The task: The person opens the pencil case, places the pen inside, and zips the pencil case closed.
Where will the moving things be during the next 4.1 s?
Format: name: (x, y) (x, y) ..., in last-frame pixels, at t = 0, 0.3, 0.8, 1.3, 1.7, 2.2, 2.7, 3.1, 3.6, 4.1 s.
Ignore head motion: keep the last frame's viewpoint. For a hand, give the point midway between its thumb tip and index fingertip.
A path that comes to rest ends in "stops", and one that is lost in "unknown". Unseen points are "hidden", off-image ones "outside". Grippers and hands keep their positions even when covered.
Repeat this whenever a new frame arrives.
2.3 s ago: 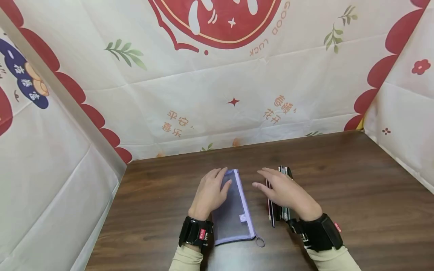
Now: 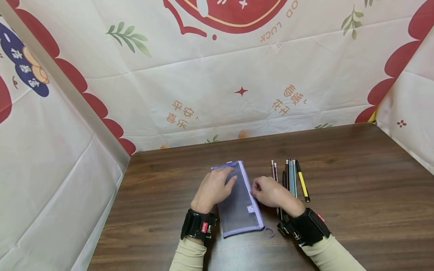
purple mesh pencil case: (237, 199) (241, 199) (244, 194) (247, 189) (246, 186) (244, 192) (243, 195) (244, 191) stops
left hand: (242, 173) (243, 173) (245, 173) (247, 170) (247, 168) (248, 178) (244, 183) (244, 182) (242, 183) (240, 183)
right hand: (260, 192) (262, 187) (262, 179) (261, 173) (259, 172) (253, 181) (251, 182) (261, 175) (284, 167) (298, 172)

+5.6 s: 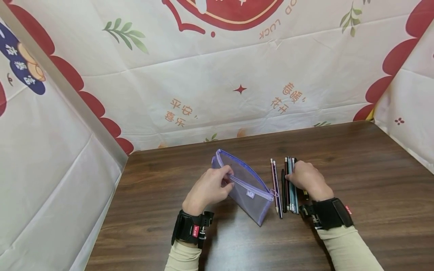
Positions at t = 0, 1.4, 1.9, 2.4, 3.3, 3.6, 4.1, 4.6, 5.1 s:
teal pencil: (292, 186) (293, 175) (287, 165) (286, 151) (284, 142) (283, 139) (275, 141) (266, 146) (257, 152)
right hand: (298, 179) (300, 170) (293, 161) (294, 148) (291, 140) (289, 138) (282, 141) (271, 146) (264, 151)

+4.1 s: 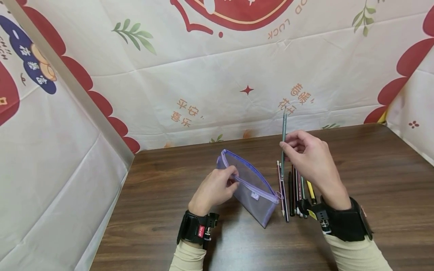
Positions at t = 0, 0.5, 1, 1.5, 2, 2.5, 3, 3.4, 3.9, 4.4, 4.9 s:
purple mesh pencil case: (249, 188) (249, 188) (247, 189) (248, 187) (247, 188) (248, 188) (247, 188) (247, 182) (245, 181) stops
teal pencil: (283, 145) (274, 149) (265, 155) (257, 162) (253, 171) (251, 173) hidden hidden hidden hidden hidden
left hand: (245, 182) (245, 182) (244, 182) (245, 182) (243, 182) (243, 183) (243, 182) (241, 179) (238, 181) stops
right hand: (289, 143) (279, 148) (271, 153) (262, 161) (258, 171) (257, 172) (259, 169) (264, 166) (265, 170) (265, 168) (270, 165)

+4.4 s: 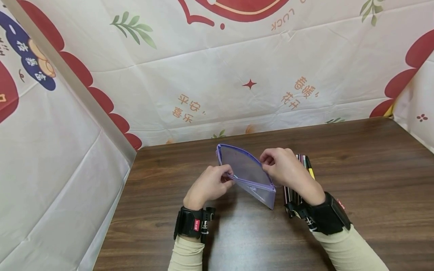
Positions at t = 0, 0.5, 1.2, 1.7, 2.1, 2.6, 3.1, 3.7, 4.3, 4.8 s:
right hand: (269, 164) (273, 161) (303, 157) (315, 161) (316, 167) (320, 171) (318, 174) (318, 172) (320, 166) (318, 158)

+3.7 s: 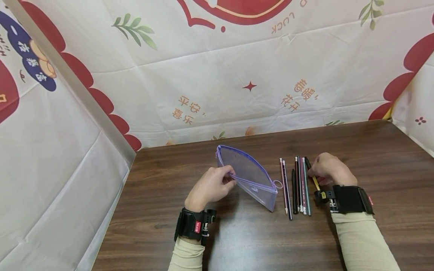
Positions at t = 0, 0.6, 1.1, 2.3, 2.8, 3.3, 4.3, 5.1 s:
yellow and black pen: (314, 178) (314, 173) (312, 165) (306, 157) (297, 155) (291, 156) (282, 154) (274, 157)
right hand: (317, 174) (320, 168) (317, 160) (310, 152) (303, 150) (296, 151) (287, 149) (279, 153)

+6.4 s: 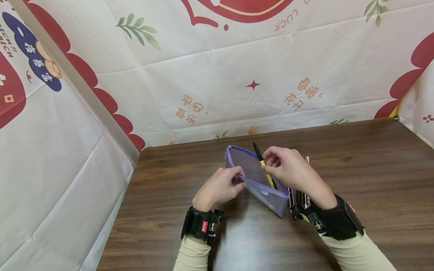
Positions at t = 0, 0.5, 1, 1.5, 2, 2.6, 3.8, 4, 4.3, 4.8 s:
yellow and black pen: (265, 167) (262, 170) (260, 195) stops
right hand: (270, 165) (268, 168) (270, 169) (287, 162) (306, 162) (316, 165) (319, 177) stops

